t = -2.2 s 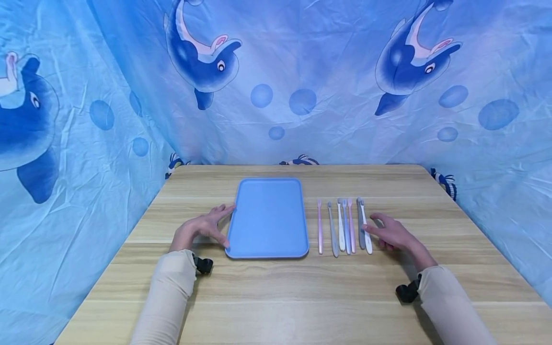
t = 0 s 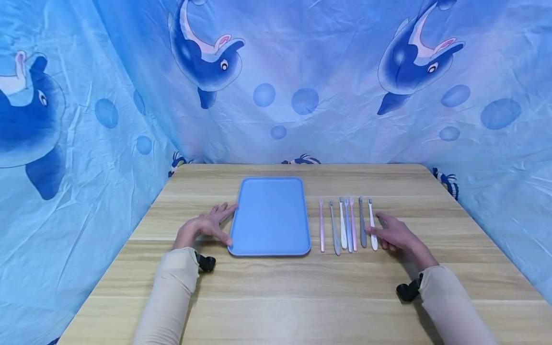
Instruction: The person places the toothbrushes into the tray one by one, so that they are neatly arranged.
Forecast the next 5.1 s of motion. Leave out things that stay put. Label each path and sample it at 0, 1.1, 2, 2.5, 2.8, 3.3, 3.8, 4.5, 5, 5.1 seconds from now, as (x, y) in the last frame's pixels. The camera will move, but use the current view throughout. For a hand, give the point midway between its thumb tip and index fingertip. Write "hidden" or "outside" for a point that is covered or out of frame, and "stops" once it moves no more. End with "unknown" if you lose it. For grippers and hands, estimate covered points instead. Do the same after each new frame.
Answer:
white toothbrush: (373, 225) (376, 224) (377, 223) (373, 215) (368, 211) (360, 207) (349, 204) (334, 200) (322, 198) (320, 197)
right hand: (368, 222) (370, 221) (371, 219) (368, 212) (361, 208) (353, 205) (343, 201) (326, 196) (315, 194) (314, 193)

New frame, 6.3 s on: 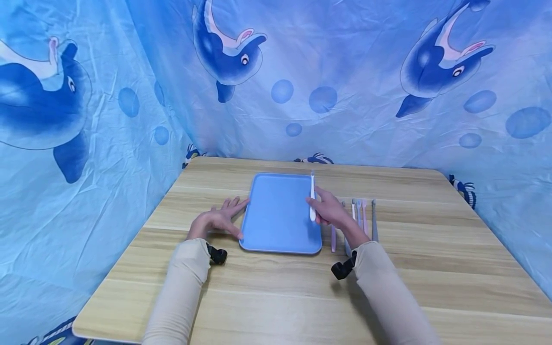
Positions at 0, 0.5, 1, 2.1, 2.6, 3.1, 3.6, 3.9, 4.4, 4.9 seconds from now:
white toothbrush: (312, 196) (303, 197) (293, 199) (275, 203) (270, 205) (264, 209) (261, 213) (257, 214) stops
right hand: (305, 192) (296, 193) (285, 195) (266, 199) (262, 201) (257, 204) (250, 210) (246, 213) stops

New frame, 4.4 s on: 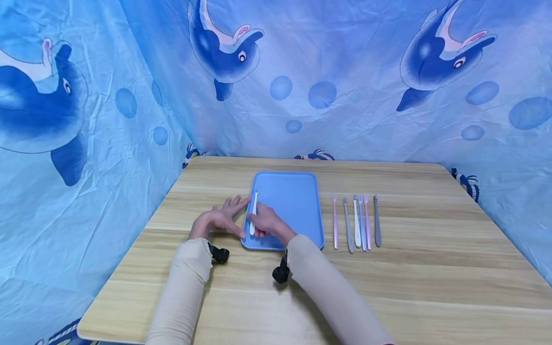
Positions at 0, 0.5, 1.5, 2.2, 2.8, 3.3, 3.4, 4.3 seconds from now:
right hand: (244, 213) (243, 211) (246, 210) (251, 196) (258, 189) (266, 187) (268, 186) (289, 184)

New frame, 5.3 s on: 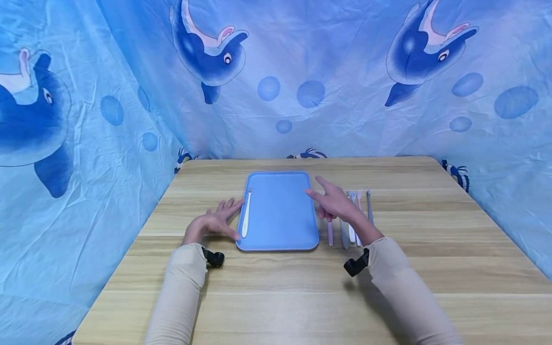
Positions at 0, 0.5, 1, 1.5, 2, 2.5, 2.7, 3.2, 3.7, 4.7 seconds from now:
right hand: (306, 183) (317, 182) (327, 183) (340, 185) (348, 189) (353, 190) (356, 190) (361, 193) (367, 198) (369, 214)

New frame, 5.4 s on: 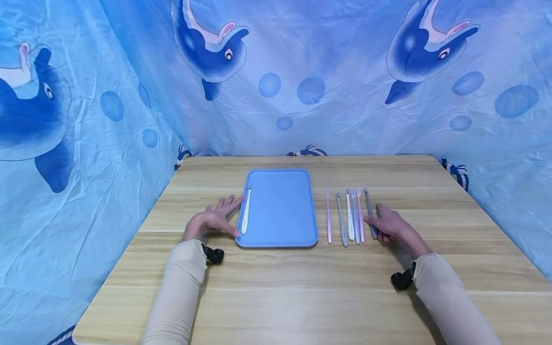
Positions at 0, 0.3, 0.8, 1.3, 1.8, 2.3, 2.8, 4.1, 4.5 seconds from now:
dark gray toothbrush: (371, 214) (373, 214) (374, 214) (372, 207) (364, 201) (355, 198) (351, 196) (334, 192) (330, 191)
right hand: (368, 212) (367, 214) (369, 212) (368, 203) (359, 198) (350, 195) (346, 192) (328, 187) (324, 186)

